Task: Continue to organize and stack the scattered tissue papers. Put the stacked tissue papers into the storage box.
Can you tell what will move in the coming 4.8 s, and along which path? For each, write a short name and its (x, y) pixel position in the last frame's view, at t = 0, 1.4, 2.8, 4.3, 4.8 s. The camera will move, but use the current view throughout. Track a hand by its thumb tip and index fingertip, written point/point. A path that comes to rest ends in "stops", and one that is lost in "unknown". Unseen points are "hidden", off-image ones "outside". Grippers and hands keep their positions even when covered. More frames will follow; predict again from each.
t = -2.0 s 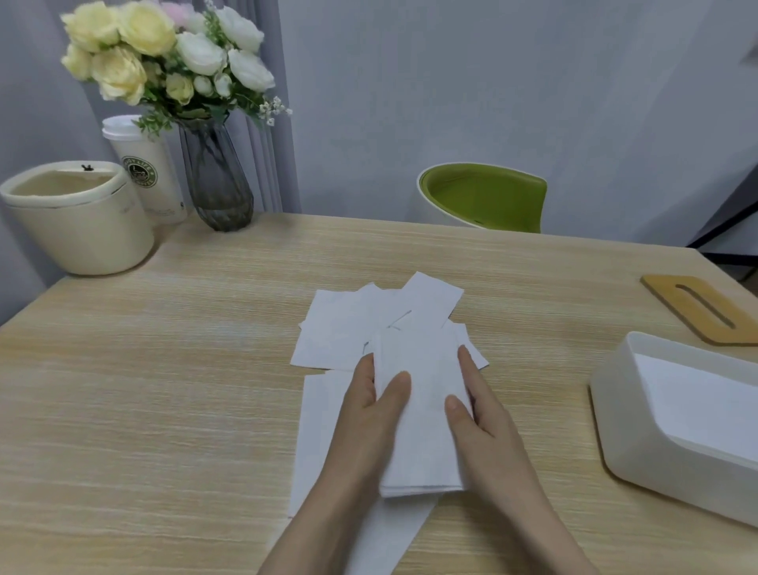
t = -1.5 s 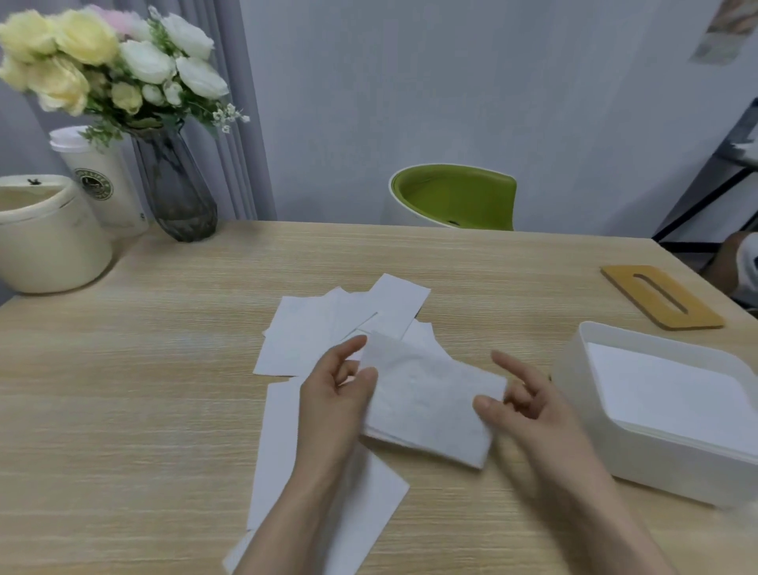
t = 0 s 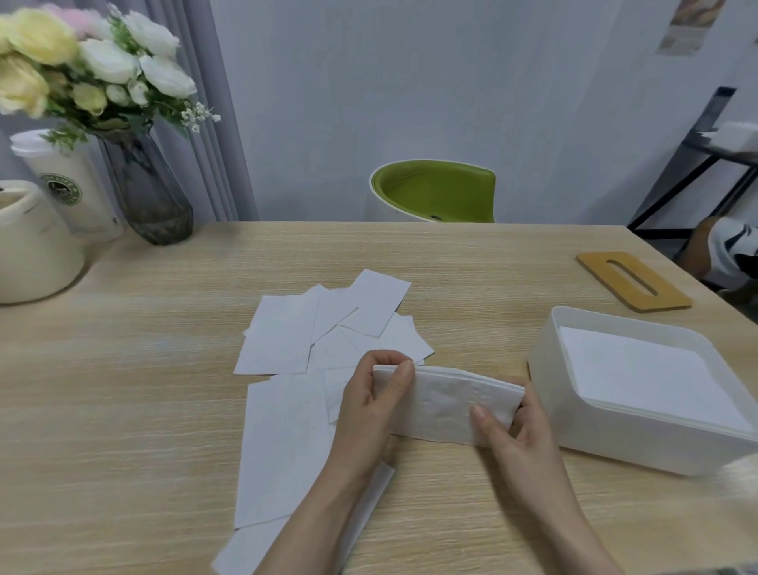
stack of white tissues: (448, 405) (442, 399) (625, 371) (612, 375) (631, 363)
left hand: (410, 366)/(412, 368) (394, 388)/(394, 382) (588, 332)/(582, 304) (650, 425)/(644, 388) (477, 392)/(488, 360)
right hand: (470, 406)/(479, 388) (474, 414)/(468, 394) outside/(753, 366) (720, 397)/(657, 388) (581, 394)/(558, 367)

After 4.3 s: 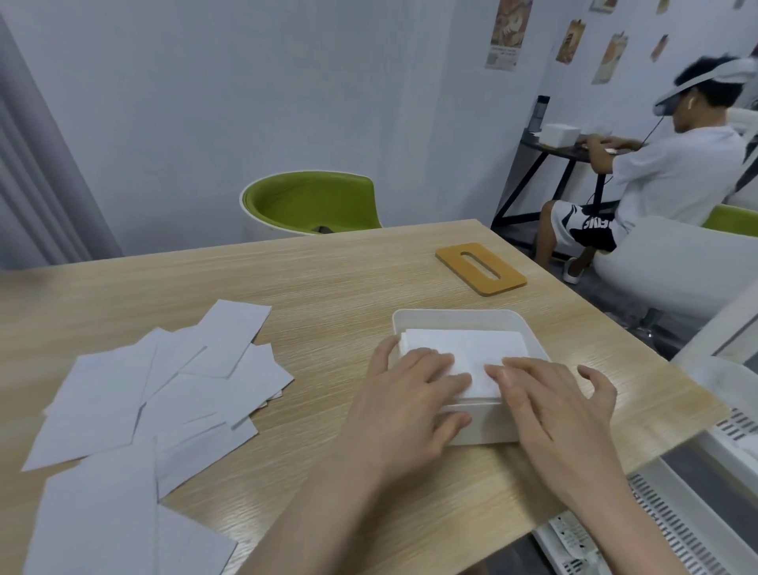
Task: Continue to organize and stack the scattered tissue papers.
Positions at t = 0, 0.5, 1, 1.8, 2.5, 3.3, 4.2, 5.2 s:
white tissue sheet: (95, 516) (95, 516) (95, 516) (95, 516) (85, 552) (144, 482) (79, 487) (89, 488)
white tissue sheet: (189, 545) (189, 545) (189, 545) (189, 545) (189, 545) (189, 545) outside (268, 492)
left hand: (471, 412)/(469, 376) (310, 422)/(320, 384) (85, 520)/(105, 481) (79, 554)/(101, 498) (92, 537)/(98, 479) (116, 471)/(114, 447) (44, 467)/(45, 456) (55, 465)/(42, 454)
right hand: (512, 374)/(481, 372) (390, 405)/(376, 380) (229, 489)/(213, 475) (108, 538)/(148, 506) (138, 516)/(144, 522) (209, 453)/(196, 461) (178, 472)/(187, 466) (294, 437)/(294, 439)

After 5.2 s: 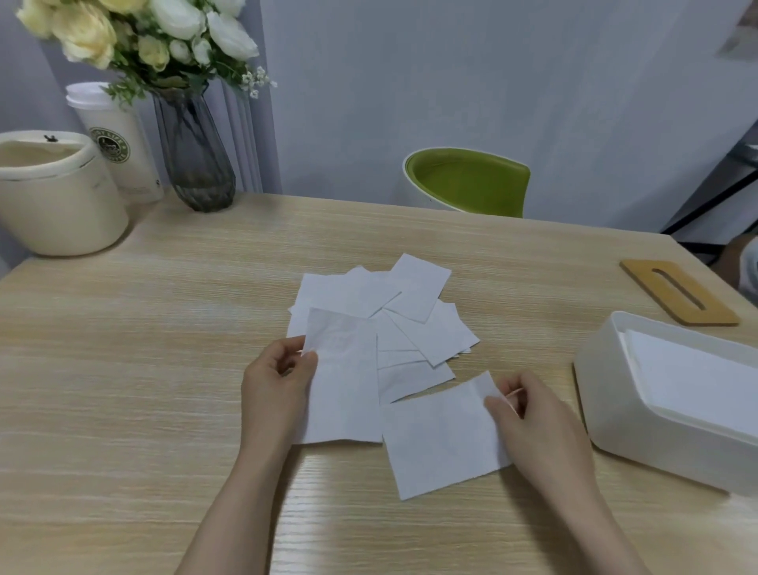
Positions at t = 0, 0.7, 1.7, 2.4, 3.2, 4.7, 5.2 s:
white tissue sheet: (340, 377) (377, 374) (375, 374) (386, 378) (387, 379) (344, 346) (351, 349)
white tissue sheet: (445, 435) (456, 446) (465, 379) (396, 374) (389, 377) (346, 346) (352, 349)
white tissue sheet: (416, 287) (416, 287) (416, 287) (416, 287) (416, 287) (413, 284) (435, 336)
loose pile of white tissues: (417, 346) (417, 346) (417, 346) (417, 346) (417, 346) (398, 351) (408, 413)
left hand: (314, 350)/(313, 339) (349, 351)/(353, 337) (345, 351)/(346, 336) (346, 355)/(360, 340) (356, 351)/(362, 335) (320, 332)/(320, 315) (328, 338)/(328, 321)
right hand: (494, 397)/(499, 400) (459, 409)/(473, 403) (485, 372)/(483, 386) (423, 373)/(418, 376) (414, 374)/(420, 363) (427, 319)/(428, 323) (460, 384)/(461, 385)

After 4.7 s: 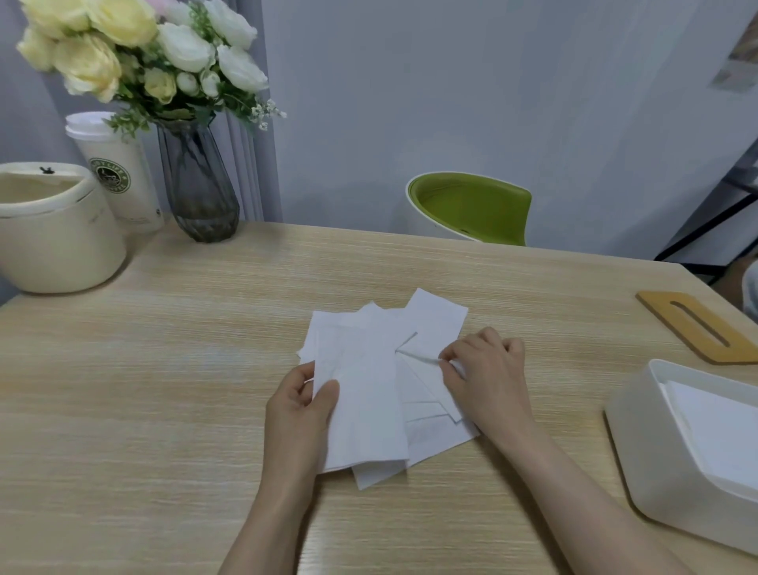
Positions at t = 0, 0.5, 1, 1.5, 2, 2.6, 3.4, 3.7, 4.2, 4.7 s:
white tissue sheet: (360, 398) (369, 402) (409, 411) (416, 422) (426, 431) (443, 438) (446, 449) (446, 455) (470, 425) (484, 451)
white tissue sheet: (361, 396) (369, 399) (409, 408) (416, 419) (427, 429) (443, 436) (446, 447) (446, 454) (470, 425) (484, 451)
white tissue sheet: (431, 325) (463, 389) (511, 465) (513, 465) (555, 429) (453, 433) (452, 449) (450, 456) (478, 431) (495, 457)
loose pile of white tissues: (424, 409) (452, 505) (471, 548) stops
left hand: (334, 381)/(334, 364) (343, 389)/(343, 371) (383, 393)/(384, 374) (392, 403)/(387, 380) (385, 403)/(404, 389) (408, 410)/(427, 400) (413, 414)/(424, 392) (429, 419)/(433, 392) (426, 412)/(413, 366) (440, 440)/(437, 380)
right hand: (446, 362)/(447, 367) (489, 441)/(491, 443) (558, 536)/(559, 531) (528, 464)/(525, 449) (580, 444)/(571, 438) (477, 438)/(472, 435) (462, 442)/(474, 395) (463, 449)/(474, 388) (512, 447)/(514, 392) (513, 459)/(518, 439)

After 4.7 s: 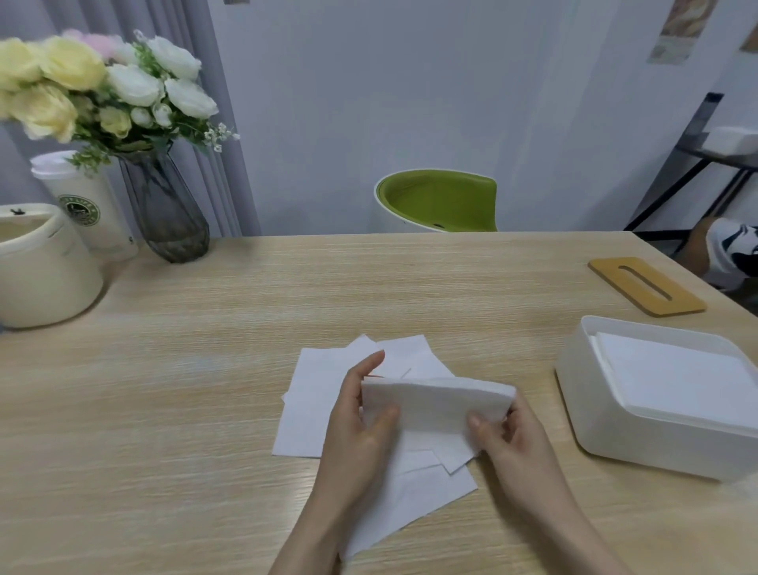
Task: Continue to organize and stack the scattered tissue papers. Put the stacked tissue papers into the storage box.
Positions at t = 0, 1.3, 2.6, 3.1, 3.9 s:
white tissue sheet: (438, 413) (437, 390) (686, 377) (680, 376) (676, 377)
white tissue sheet: (438, 413) (437, 390) (686, 377) (680, 376) (676, 377)
white tissue sheet: (438, 413) (436, 390) (685, 376) (679, 375) (675, 376)
left hand: (398, 408)/(390, 356) (376, 381)/(373, 353) (636, 367)/(631, 354) (684, 383)/(661, 380) (677, 384)/(665, 380)
right hand: (468, 419)/(468, 399) (492, 403)/(500, 360) outside/(757, 382) (753, 405)/(699, 394) (734, 401)/(695, 396)

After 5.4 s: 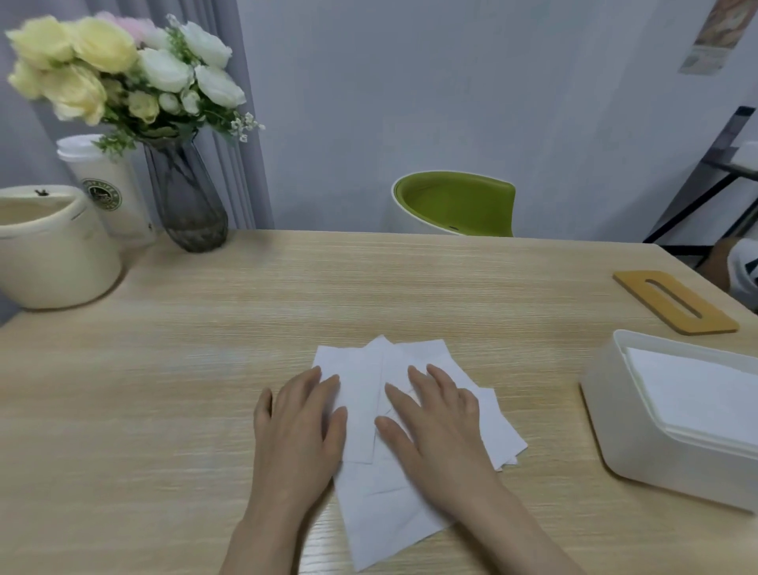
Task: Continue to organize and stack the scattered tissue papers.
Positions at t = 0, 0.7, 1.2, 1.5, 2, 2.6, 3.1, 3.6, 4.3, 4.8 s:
white tissue sheet: (349, 401) (346, 403) (349, 404) (349, 404) (349, 403) (369, 400) (372, 409) (361, 406) (357, 405) (385, 422)
white tissue sheet: (393, 373) (393, 373) (393, 373) (393, 373) (393, 373) (393, 373) (393, 373) (393, 373) (416, 381) (467, 458)
left hand: (338, 408)/(336, 377) (338, 411)/(344, 389) (338, 412)/(343, 389) (338, 411)/(343, 388) (335, 411)/(341, 392) (333, 393)/(331, 371) (348, 390)/(332, 363) (334, 397)/(328, 364) (329, 397)/(327, 369) (361, 404)/(364, 375)
right hand: (381, 412)/(383, 374) (356, 404)/(366, 395) (373, 392)/(396, 360) (359, 403)/(374, 368) (375, 399)/(366, 382) (393, 386)/(397, 403) (403, 399)/(401, 412) (413, 374)/(419, 351) (446, 366)/(444, 378) (492, 394)/(490, 408)

